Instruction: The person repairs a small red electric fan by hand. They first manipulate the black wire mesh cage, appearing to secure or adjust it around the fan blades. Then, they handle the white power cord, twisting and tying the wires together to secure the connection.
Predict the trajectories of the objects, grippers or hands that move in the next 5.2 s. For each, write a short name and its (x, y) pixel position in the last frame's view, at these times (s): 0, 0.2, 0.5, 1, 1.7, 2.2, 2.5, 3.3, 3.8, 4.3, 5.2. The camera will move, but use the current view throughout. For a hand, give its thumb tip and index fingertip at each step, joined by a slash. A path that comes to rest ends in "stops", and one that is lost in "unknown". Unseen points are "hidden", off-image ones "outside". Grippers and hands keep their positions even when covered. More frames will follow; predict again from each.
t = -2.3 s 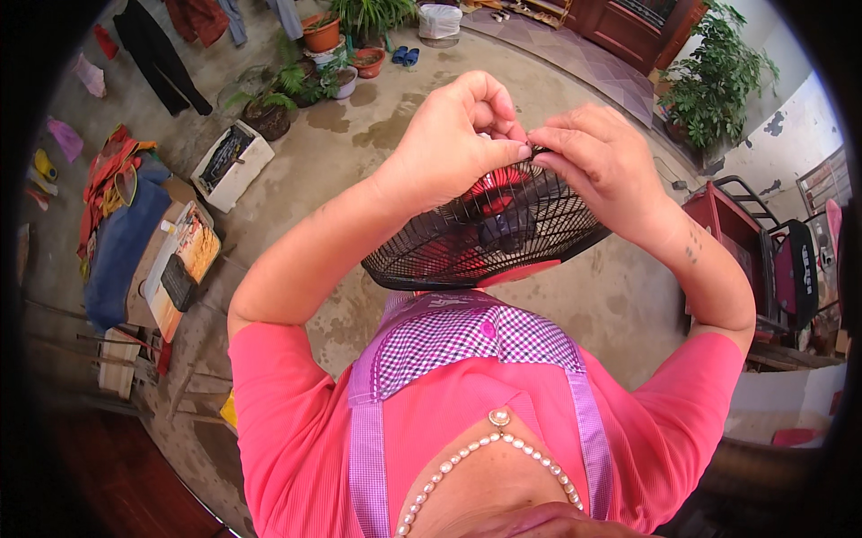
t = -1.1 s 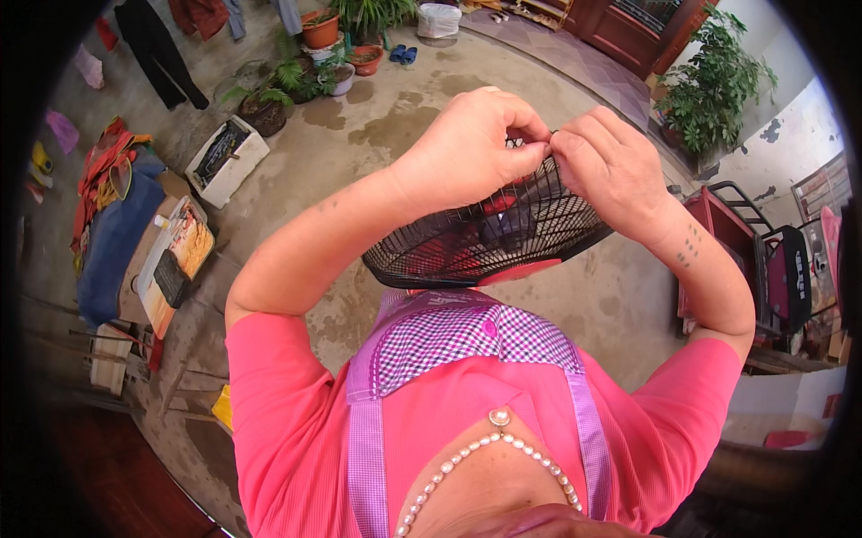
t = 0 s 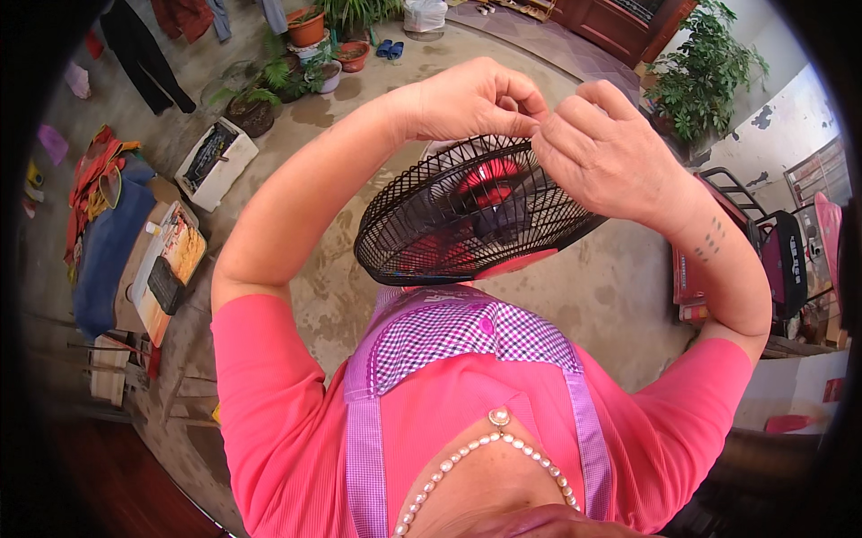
red pedestal fan with black wire cage: (485, 215) (484, 215) (488, 212) (504, 203) (521, 204) (495, 204) (493, 208) stops
left hand: (535, 132)/(535, 128) (543, 137)/(542, 134) (536, 126)/(539, 114) (480, 211)/(499, 143) (455, 232)/(488, 126) (483, 205)/(517, 120) (489, 197)/(512, 121) (512, 128)/(506, 120) (515, 135)/(518, 128) (519, 139)/(533, 121) (530, 149)/(493, 131)
right hand: (557, 154)/(560, 143) (559, 163)/(552, 140) (558, 152)/(534, 128) (589, 188)/(564, 133) (532, 278)/(522, 275) (524, 256)/(485, 249) (523, 247)/(482, 241) (524, 246)/(483, 239) (520, 243)/(486, 233) (527, 244)/(484, 237) (523, 247)/(486, 244)

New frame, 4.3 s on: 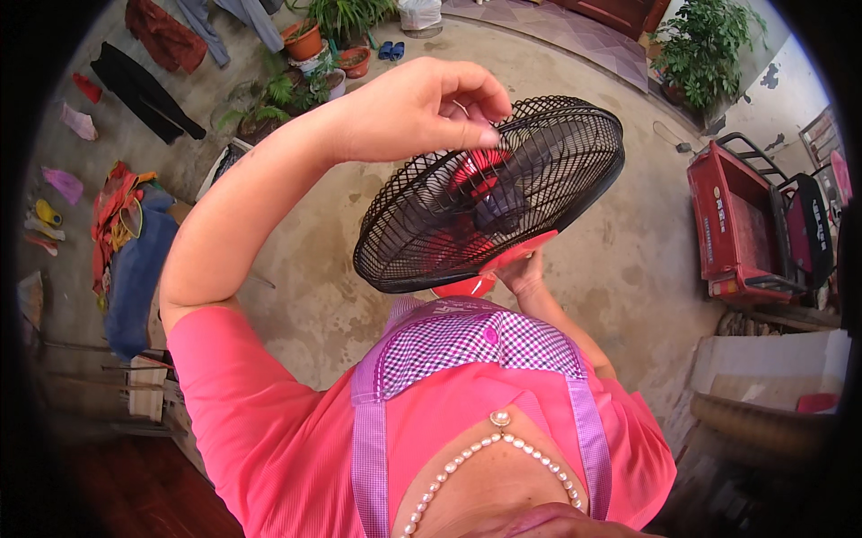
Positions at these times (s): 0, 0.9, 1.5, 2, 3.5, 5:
left hand: (487, 132)/(502, 110) (502, 139)/(464, 127) (478, 139)/(467, 132) (452, 151)/(468, 139) (479, 145)/(472, 128) (492, 135)/(478, 143)

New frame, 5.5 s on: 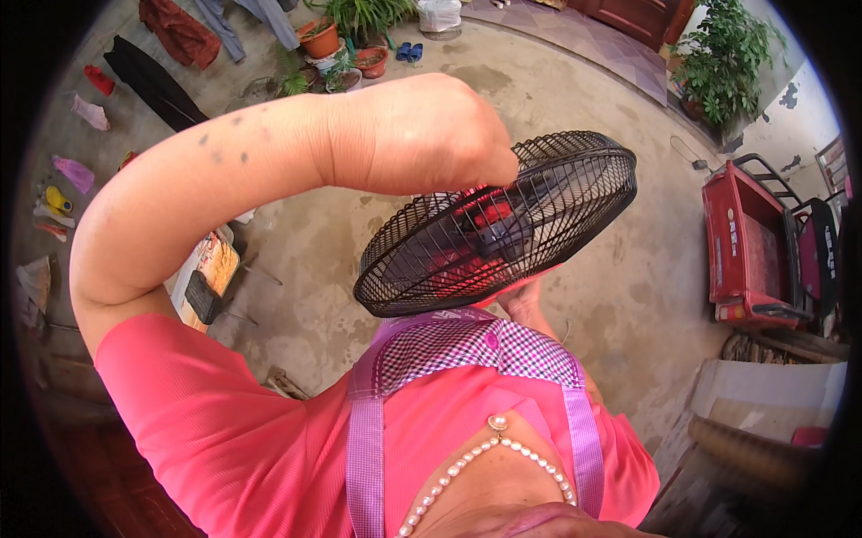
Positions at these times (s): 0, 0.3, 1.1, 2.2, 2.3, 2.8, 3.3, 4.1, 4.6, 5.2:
red pedestal fan with black wire cage: (496, 226) (496, 221) (497, 219) (501, 222) (505, 220) (510, 212) (511, 211) (517, 208) (520, 225) (503, 226)
left hand: (460, 177)/(487, 168) (483, 166)/(501, 148) (495, 171)/(481, 164) (436, 288)/(444, 171) (424, 313)/(428, 190) (443, 295)/(431, 200) (455, 290)/(442, 199) (458, 279)/(440, 186) (427, 329)/(389, 239) (397, 323)/(359, 270)
right hand: (538, 248)/(503, 234) (539, 247)/(506, 234) (542, 254)/(509, 244) (540, 256)/(507, 249) (540, 258)/(508, 251) (545, 253)/(513, 246) (538, 249)/(511, 240) (539, 249)/(514, 238) (533, 242)/(502, 231) (523, 246)/(502, 232)

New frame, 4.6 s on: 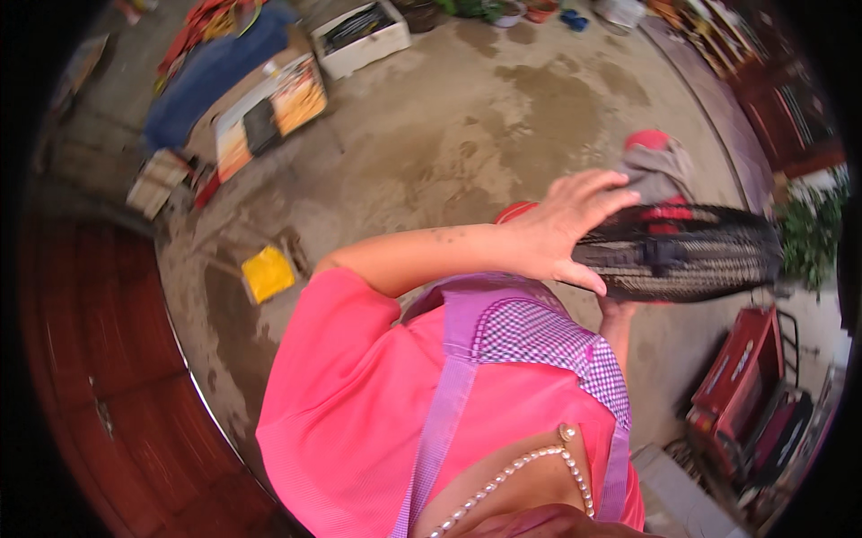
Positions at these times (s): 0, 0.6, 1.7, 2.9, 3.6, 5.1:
red pedestal fan with black wire cage: (663, 245) (648, 236) (605, 210) stops
left hand: (593, 289)/(631, 195) (548, 265)/(553, 195) (302, 125)/(297, 126) (306, 125)/(306, 125) (456, 217)/(463, 214) (460, 223)/(459, 218)
right hand: (643, 261)/(621, 235) (638, 259)/(622, 236) (574, 337)/(561, 341) (497, 312)/(488, 317) (467, 231)/(472, 228) (459, 234)/(458, 237)

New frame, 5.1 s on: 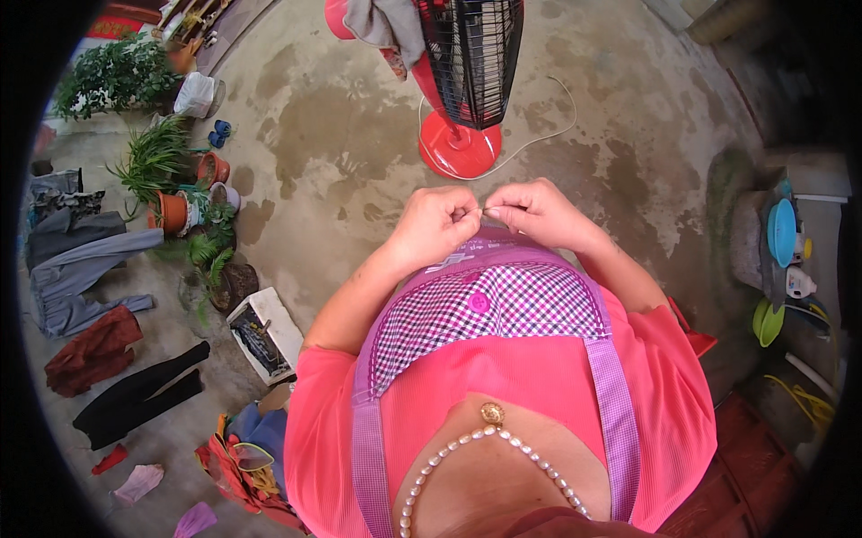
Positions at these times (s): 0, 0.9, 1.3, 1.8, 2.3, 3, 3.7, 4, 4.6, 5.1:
red pedestal fan with black wire cage: (455, 61) (449, 66) (451, 61) (458, 42) (457, 48) (453, 61) stops
thin wire twist tie: (482, 213) (497, 125) (491, 117) (502, 110) (497, 110) (501, 130) (485, 131) (482, 134) (477, 136) (497, 127)
left hand: (476, 212)/(469, 213) (459, 143)/(435, 125) (458, 140)/(434, 123) (462, 133)/(442, 119) (460, 129)/(442, 118) (451, 136)/(428, 118) (459, 138)/(434, 119) (458, 139)/(433, 119) (451, 135)/(428, 119) (449, 137)/(428, 120)
right hand: (489, 213)/(490, 214) (501, 128)/(501, 119) (502, 123)/(503, 119) (514, 120)/(513, 117) (514, 124)/(505, 112) (507, 135)/(510, 129) (493, 131)/(497, 122) (489, 131)/(495, 127) (484, 136)/(490, 129) (510, 125)/(511, 116)

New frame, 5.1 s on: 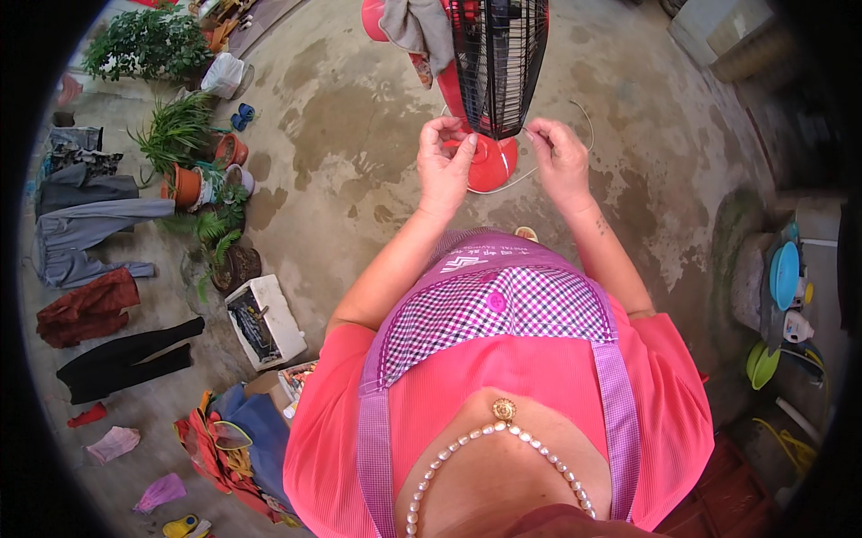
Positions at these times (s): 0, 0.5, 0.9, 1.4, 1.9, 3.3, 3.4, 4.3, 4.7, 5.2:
thin wire twist tie: (517, 132) (498, 136) (495, 136) (491, 140) (491, 134) (495, 135) (496, 135) (509, 140) (504, 139) (507, 131)
left hand: (471, 137)/(453, 118) (475, 135)/(465, 125) (472, 128)/(474, 127) (481, 132)/(486, 135) (481, 130)/(487, 132) (485, 129)/(489, 127) (485, 131)/(489, 129) (505, 130)/(505, 132) (497, 131)/(501, 133) (493, 123)/(500, 123)
right hand: (529, 132)/(531, 123) (510, 133)/(518, 126) (511, 134)/(515, 128) (495, 146)/(493, 145) (494, 140)/(492, 135) (496, 139)/(496, 134) (497, 140)/(499, 134) (508, 145)/(513, 144) (505, 147)/(512, 146) (506, 167)/(505, 156)

